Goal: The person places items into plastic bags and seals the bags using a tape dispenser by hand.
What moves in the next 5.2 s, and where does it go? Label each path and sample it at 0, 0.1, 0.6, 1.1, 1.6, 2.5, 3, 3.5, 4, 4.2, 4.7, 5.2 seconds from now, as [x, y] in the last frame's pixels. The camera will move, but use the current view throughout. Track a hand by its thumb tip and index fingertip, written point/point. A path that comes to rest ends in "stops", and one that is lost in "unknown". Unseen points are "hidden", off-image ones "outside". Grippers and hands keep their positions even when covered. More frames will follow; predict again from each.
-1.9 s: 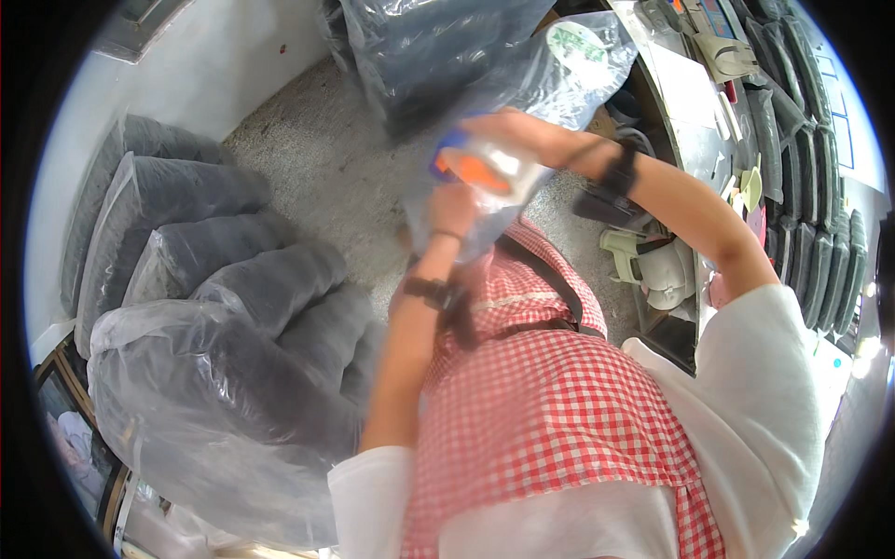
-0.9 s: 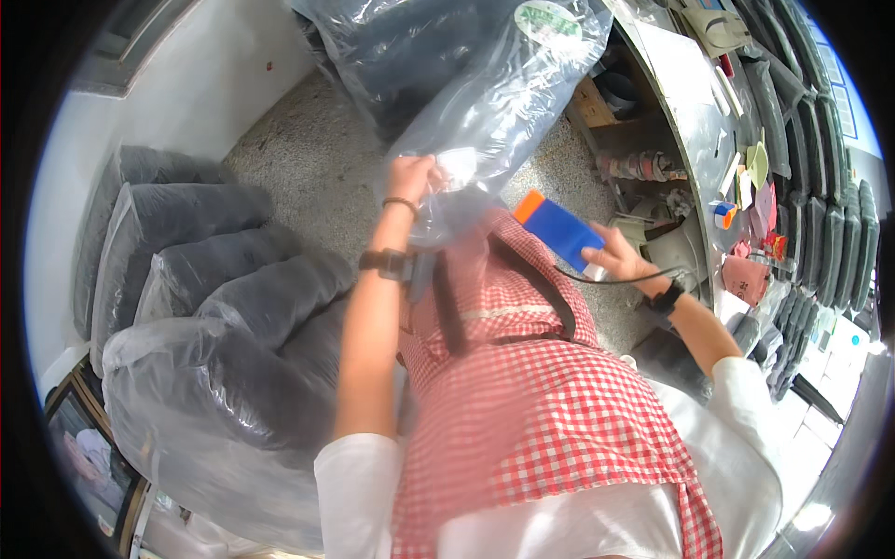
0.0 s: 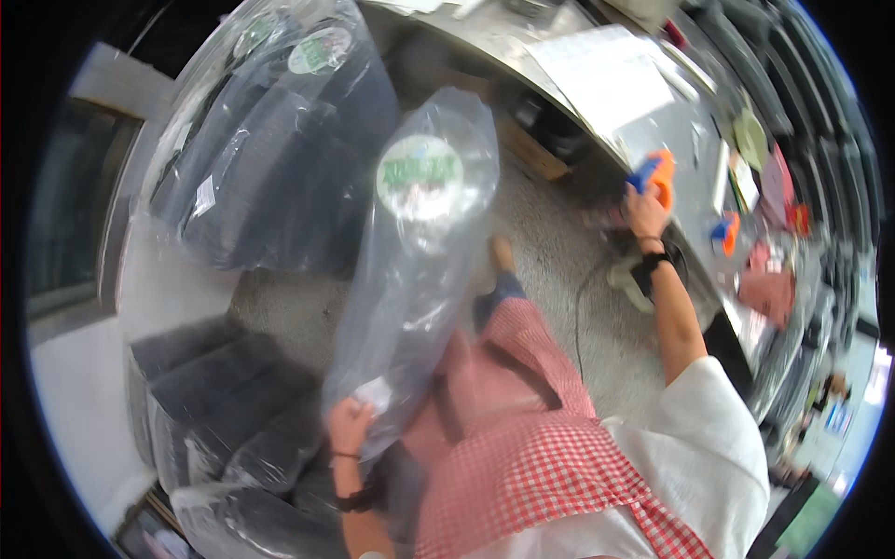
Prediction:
dark bundle in clear plastic bag: [413, 273] [401, 281] [406, 297] [437, 325] [478, 296] [514, 172] [472, 165] [467, 159] [468, 146] [470, 149] [478, 146] [483, 151]
large blue and orange tape dispenser: [653, 179] [659, 168] [672, 159] stops
left hand: [363, 409]/[356, 418] [360, 416]/[351, 423] [363, 434]/[351, 443] [286, 438]/[294, 439] [328, 472]/[339, 467] [500, 236]/[494, 231] [384, 92]/[370, 78] [420, 83]/[407, 74] [432, 82]/[420, 67] [438, 84]/[416, 73] [448, 93]/[426, 61] [452, 86]/[423, 59]
right hand: [624, 185]/[644, 186] [640, 171]/[659, 172] [531, 119]/[535, 80] [550, 165]/[556, 165] [547, 120]/[557, 121] [497, 119]/[503, 72] [488, 72]/[469, 75] [436, 82]/[423, 52] [455, 70]/[453, 66] [455, 72]/[451, 67] [438, 84]/[438, 76] [431, 17]/[426, 17]

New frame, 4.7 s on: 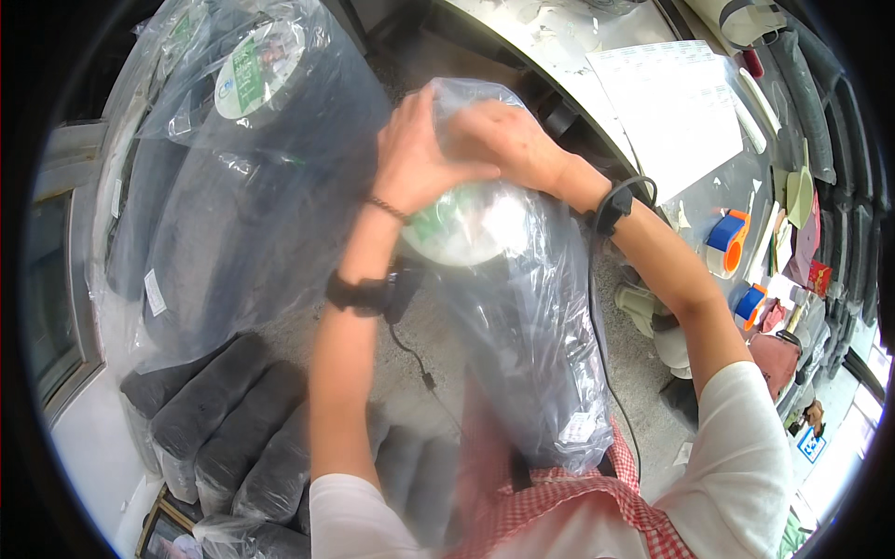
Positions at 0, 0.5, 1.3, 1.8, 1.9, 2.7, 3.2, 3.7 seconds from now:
dark bundle in clear plastic bag: [517, 286] [522, 286] [557, 305] [527, 323] [525, 321] [488, 325] [488, 325] [494, 318]
large blue and orange tape dispenser: [726, 245] [726, 245] [726, 245] [723, 230] [712, 243] [420, 153] [438, 150] [448, 171]
left hand: [477, 159]/[440, 89] [484, 145]/[435, 84] [452, 162]/[483, 144] [445, 163]/[462, 156] [445, 167]/[465, 156] [329, 71]/[360, 91] [414, 74]/[431, 81] [439, 128]/[441, 124]
right hand: [461, 145]/[461, 133] [457, 22]/[445, 14] [621, 194]/[619, 181] [724, 243]/[717, 241] [737, 259]/[715, 250] [431, 217]/[445, 179] [454, 206]/[463, 171] [459, 197]/[466, 175]

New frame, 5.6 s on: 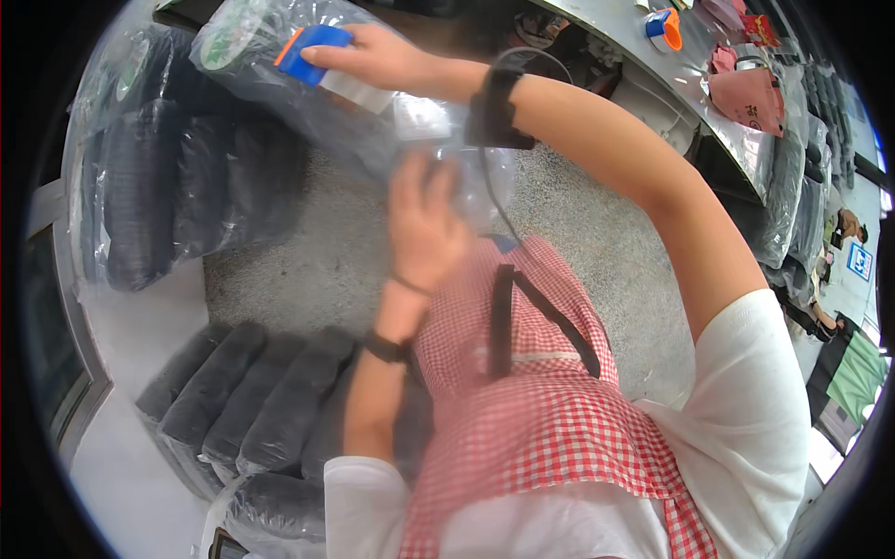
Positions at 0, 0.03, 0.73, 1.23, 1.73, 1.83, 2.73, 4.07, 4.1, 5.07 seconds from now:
dark bundle in clear plastic bag: [357, 119] [355, 121] [346, 139] [332, 126] [319, 96] [313, 94] [404, 73] [342, 40] [341, 36] [365, 65]
large blue and orange tape dispenser: [324, 61] [322, 66] [298, 91] [288, 97] [314, 71] [333, 85] [540, 220] outside stops
left hand: [507, 255]/[507, 250] [486, 235]/[486, 228] [453, 209]/[459, 201] [467, 217]/[463, 182] [428, 139]/[438, 149] [427, 132]/[433, 141] [445, 121]/[459, 118] [437, 57]/[429, 29] [433, 53]/[428, 24] [239, 9]/[241, 8]
right hand: [305, 57]/[319, 70] [301, 61]/[314, 74] [279, 90]/[290, 97] [286, 90]/[299, 95] [324, 66]/[336, 73] [358, 97]/[368, 90] [528, 232]/[532, 214] [521, 18]/outside [490, 42]/[500, 15] [535, 127]/[548, 143]

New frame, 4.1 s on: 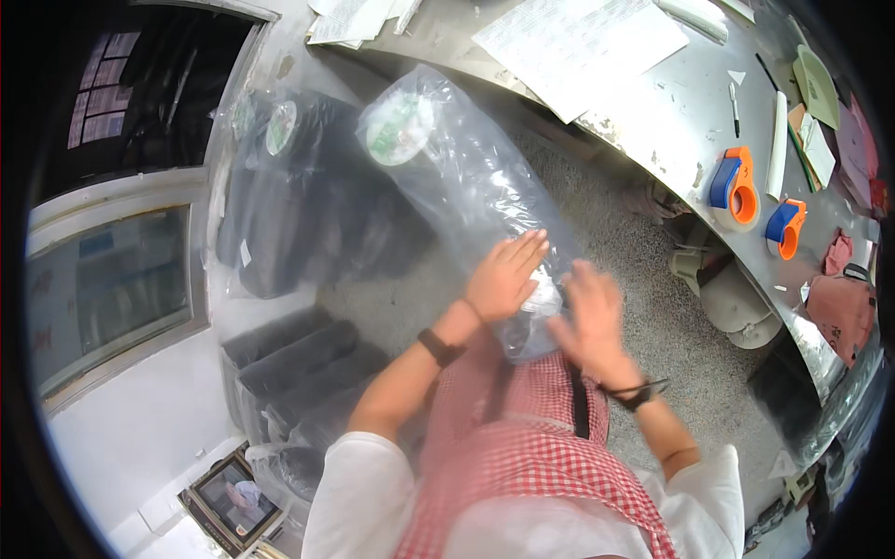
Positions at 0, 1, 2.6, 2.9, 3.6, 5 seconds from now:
dark bundle in clear plastic bag: [473, 203] [483, 211] [219, 11] [150, 79] hidden hidden
dark bundle in clear plastic bag: [308, 196] [308, 196] [308, 196] [308, 196] [312, 218] [449, 271]
left hand: [533, 275]/[540, 240] [386, 120]/[390, 112] unknown
right hand: [582, 280]/[604, 248] [600, 343]/[613, 347] [398, 159]/[404, 122] [241, 85]/[243, 84] [190, 92]/[192, 91] [510, 335]/[510, 334]

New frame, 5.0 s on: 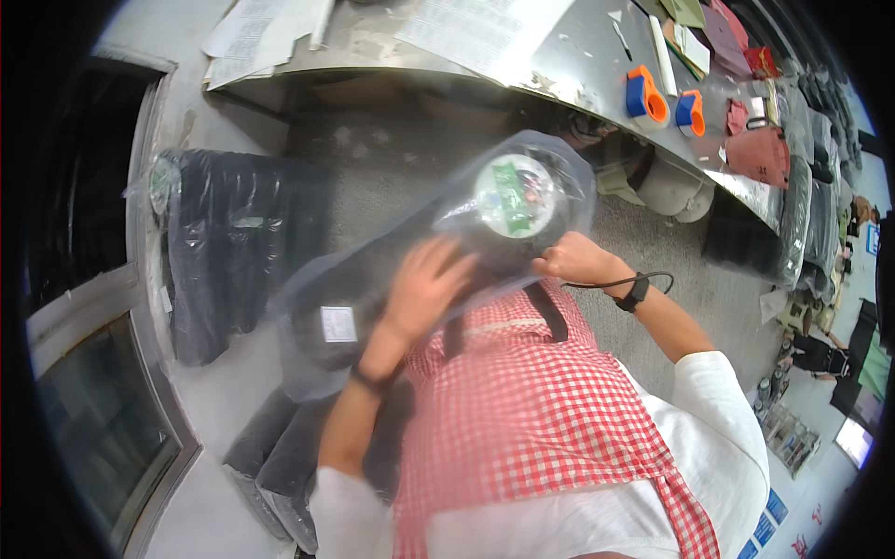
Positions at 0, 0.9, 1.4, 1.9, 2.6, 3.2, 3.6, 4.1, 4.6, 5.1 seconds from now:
dark bundle in clear plastic bag: [427, 266] [430, 278] [419, 276] [435, 262] [469, 275] [455, 266] [436, 267] [443, 270] [441, 252] [447, 242]
left hand: [459, 290]/[468, 266] [533, 257]/[544, 226] [516, 258]/[532, 226] [427, 269]/[427, 269] [445, 233]/[439, 230] [434, 221]/[439, 216] [471, 240]/[470, 238] [481, 259]/[481, 251] [473, 241]/[470, 246] [458, 245]/[452, 246]
right hand: [547, 265]/[547, 264] [569, 187]/[567, 181] [542, 262]/[531, 248] [514, 283]/[497, 269] [536, 331]/[534, 323] [525, 308]/[523, 299] [495, 263]/[494, 252] [493, 254]/[490, 249] [510, 223]/[508, 216] [628, 109]/[641, 106]

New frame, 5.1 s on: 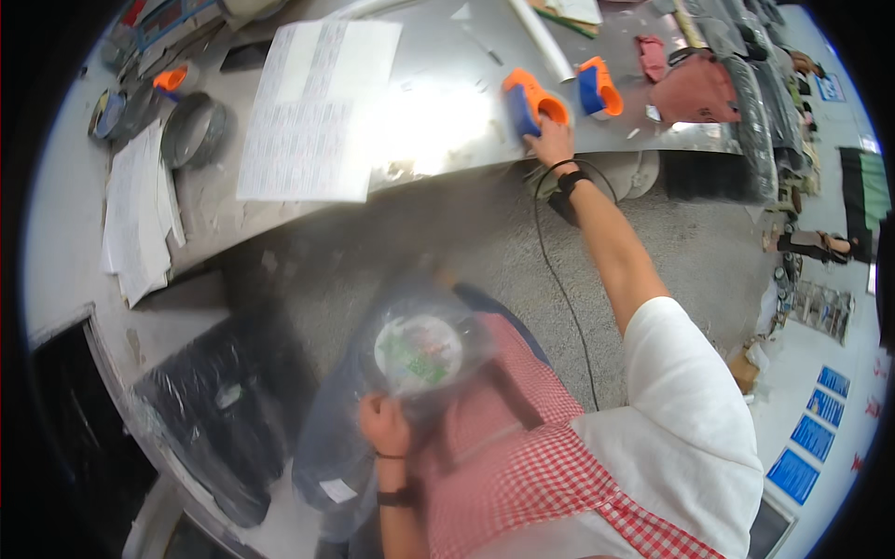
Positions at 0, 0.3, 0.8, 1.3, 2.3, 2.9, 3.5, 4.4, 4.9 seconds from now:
large blue and orange tape dispenser: [533, 106] [539, 182] [341, 401] [383, 496] [445, 484] [462, 413] [307, 466] [414, 447] [269, 485]
dark bundle in clear plastic bag: [385, 398] [378, 413] [384, 456] [372, 448] [371, 426] [375, 427] [377, 460] [348, 438] [335, 444]
left hand: [395, 400]/[390, 402] [398, 403]/[396, 400] [433, 412]/[433, 408] [393, 408]/[392, 393] [385, 384]/[381, 382] [393, 430]/[378, 419] [369, 465]/[370, 463] [333, 460]/[325, 460] [313, 480]/[315, 482]
right hand: [525, 134]/[540, 121] [563, 173]/[543, 174] [315, 387]/[336, 394] [375, 491]/[387, 471] [474, 499]/[478, 470] [465, 420]/[475, 402] [286, 457]/[300, 453] [411, 457]/[422, 439] [254, 485]/[268, 477]

